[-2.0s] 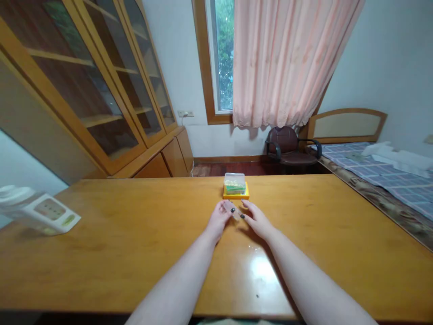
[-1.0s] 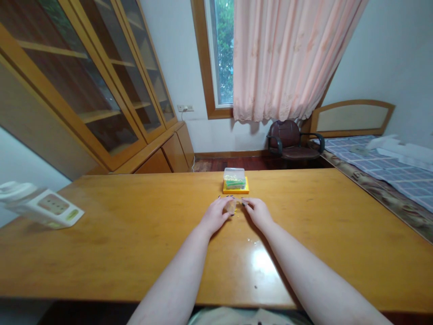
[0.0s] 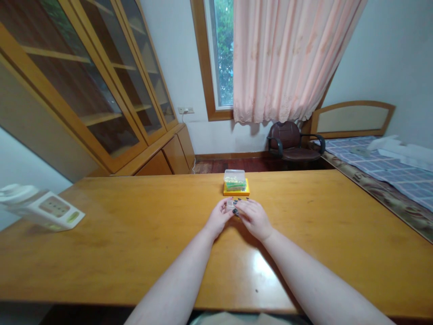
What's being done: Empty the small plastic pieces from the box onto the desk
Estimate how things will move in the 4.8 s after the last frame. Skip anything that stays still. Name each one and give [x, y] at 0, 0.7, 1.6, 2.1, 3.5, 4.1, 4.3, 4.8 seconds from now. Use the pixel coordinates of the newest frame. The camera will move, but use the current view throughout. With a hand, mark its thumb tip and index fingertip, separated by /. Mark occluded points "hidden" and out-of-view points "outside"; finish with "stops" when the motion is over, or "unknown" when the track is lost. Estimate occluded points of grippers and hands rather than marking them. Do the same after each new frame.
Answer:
small clear plastic box: [231, 206] [233, 210] [194, 191] stops
clear plastic case for cream pieces: [235, 175] [235, 175] [235, 175] [238, 175] [241, 210] [237, 212] [239, 209] [241, 202]
left hand: [236, 210]/[232, 199] [236, 212]/[232, 206] [187, 195]/[193, 187] [234, 185]/[234, 168] [240, 211]/[245, 205] [231, 204]/[237, 204] [233, 206]/[239, 201] [230, 209]/[235, 198]
right hand: [240, 213]/[234, 207] [240, 215]/[237, 207] [246, 207]/[244, 200] [249, 205]/[246, 200] [243, 208]/[244, 201] [240, 211]/[241, 202] [240, 211]/[242, 199] [242, 211]/[247, 190]

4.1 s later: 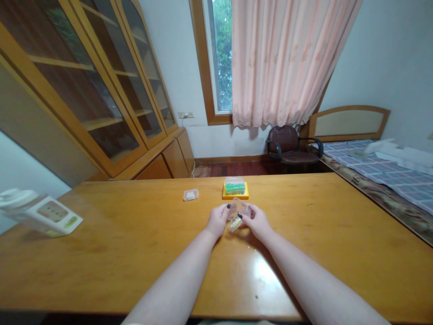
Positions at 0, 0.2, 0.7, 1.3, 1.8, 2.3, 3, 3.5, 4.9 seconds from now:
clear plastic case for cream pieces: [237, 216] [238, 213] [239, 206] [236, 201] [237, 204] [240, 206] [209, 197] [205, 200] [205, 200]
clear plastic case for green pieces: [235, 185] [235, 185] [235, 185] [235, 185] [235, 185] [235, 185] [235, 185] [238, 185] [235, 213]
left hand: [230, 207]/[236, 208] [233, 210]/[238, 205] [230, 213]/[234, 202] [223, 211]/[231, 200] [233, 212]/[234, 199] [239, 219]/[239, 203] [212, 203]/[208, 195] [234, 191]/[232, 180] [234, 208]/[234, 203]
right hand: [239, 215]/[240, 206] [239, 215]/[242, 203] [242, 215]/[246, 193] [249, 208]/[245, 198] [246, 206]/[243, 200] [240, 213]/[240, 205] [246, 210]/[246, 202] [253, 203]/[253, 199] [239, 215]/[232, 208]

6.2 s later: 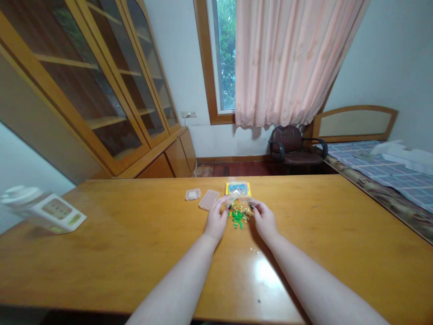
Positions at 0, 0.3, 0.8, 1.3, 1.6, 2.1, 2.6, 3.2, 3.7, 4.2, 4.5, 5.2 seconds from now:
clear plastic case for green pieces: [237, 201] [237, 200] [231, 203] [203, 195] stops
clear plastic case for blue pieces: [237, 188] [237, 188] [237, 188] [237, 188] [237, 188] [235, 189] [231, 200] [228, 208] [230, 210] [230, 210] [230, 209] [227, 207]
left hand: [227, 208]/[228, 198] [227, 208]/[229, 197] [231, 206]/[230, 202] [202, 196]/[194, 189] [202, 199]/[193, 197] [216, 204]/[219, 198] [224, 207]/[219, 193] [236, 212]/[227, 200] [237, 209]/[231, 202] [234, 209]/[230, 203] [234, 208]/[230, 203] [233, 207]/[225, 199]
right hand: [253, 208]/[249, 203] [251, 209]/[247, 204] [242, 220]/[234, 212] [244, 218]/[237, 211] [245, 216]/[238, 210] [238, 194]/[237, 180] [237, 203]/[235, 192] [239, 214]/[232, 207] [241, 213]/[236, 211] [241, 212]/[236, 210] [241, 212]/[236, 210] [237, 213]/[231, 206]

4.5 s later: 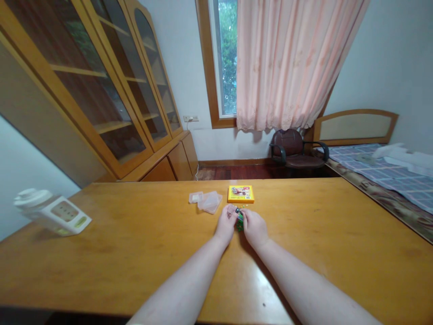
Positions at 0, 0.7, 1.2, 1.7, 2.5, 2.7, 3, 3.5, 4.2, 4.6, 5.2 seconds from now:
clear plastic case for blue pieces: [234, 211] [232, 209] [233, 210] [234, 212] [235, 205] [234, 207] [236, 209] [232, 206] [237, 210] [238, 211] [175, 205]
left hand: [237, 211]/[233, 206] [237, 210]/[228, 202] [238, 210]/[231, 204] [237, 211]/[232, 205] [235, 209]/[228, 197] [236, 214]/[230, 197] [238, 219]/[236, 199] [238, 213]/[226, 196] [239, 215]/[230, 202] [238, 214]/[234, 206] [179, 203]/[171, 202]
right hand: [244, 214]/[239, 212] [241, 215]/[234, 208] [243, 214]/[237, 212] [242, 214]/[237, 213] [246, 209]/[241, 207] [246, 210]/[242, 207] [248, 210]/[243, 207] [237, 220]/[237, 204] [240, 218]/[240, 207] [241, 218]/[239, 209] [246, 211]/[245, 201]

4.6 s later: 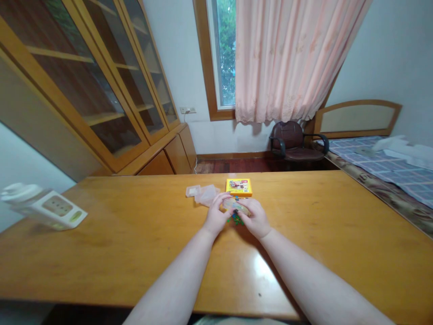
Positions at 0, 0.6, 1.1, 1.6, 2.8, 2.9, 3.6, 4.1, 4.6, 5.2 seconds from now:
clear plastic case for blue pieces: [235, 205] [171, 198] [171, 198] [174, 200] stops
yellow plastic box with picture label: [239, 187] [239, 187] [237, 187] [238, 188] [229, 190] [229, 189] [236, 188] [232, 188] [233, 188] [255, 184]
left hand: [235, 208]/[231, 199] [176, 197]/[168, 195] [180, 193]/[171, 189] [192, 194]/[191, 187] [226, 202]/[224, 199] [224, 202]/[223, 200] [221, 202]/[221, 193] [221, 200]/[219, 195] [226, 201]/[227, 195] [213, 203]/[203, 189]
right hand: [238, 211]/[237, 203] [244, 205]/[243, 195] [240, 196]/[239, 177] [241, 194]/[241, 178] [241, 203]/[239, 190] [243, 202]/[238, 192] [248, 195]/[244, 192] [243, 204]/[242, 190] [241, 194]/[239, 192] [263, 185]/[266, 184]

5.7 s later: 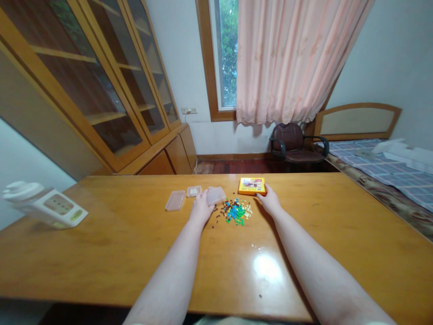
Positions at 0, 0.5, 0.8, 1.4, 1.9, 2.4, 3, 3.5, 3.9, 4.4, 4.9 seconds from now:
small clear plastic box: [194, 191] [194, 191] [194, 191] [194, 191] [194, 191] [194, 191] [194, 191] [193, 191] [202, 193] [203, 194] [225, 185]
clear plastic case for cream pieces: [216, 197] [232, 203] [235, 204] [234, 202] [252, 186] stops
clear plastic case for green pieces: [215, 193] [232, 199] [235, 200] [234, 197] [252, 182] stops
clear plastic case for blue pieces: [175, 200] [175, 200] [175, 200] [175, 200] [176, 197] [170, 194] [228, 196] [237, 190] [255, 178] stops
left hand: [212, 205]/[209, 190] [226, 212]/[227, 192] [230, 215]/[230, 193] [228, 209]/[223, 190] [191, 196]/[177, 191] [176, 197]/[168, 195] [221, 207]/[223, 193] [208, 197]/[206, 185] [206, 200]/[202, 189] [202, 201]/[203, 191] [221, 191]/[219, 180]
right hand: [257, 194]/[260, 183] [237, 214]/[238, 191] [242, 205]/[240, 191] [241, 208]/[239, 194] [254, 190]/[259, 181] [257, 188]/[261, 177] [238, 206]/[238, 187] [244, 197]/[247, 180] [258, 185]/[265, 174] [258, 185]/[264, 174] [264, 184]/[268, 177]

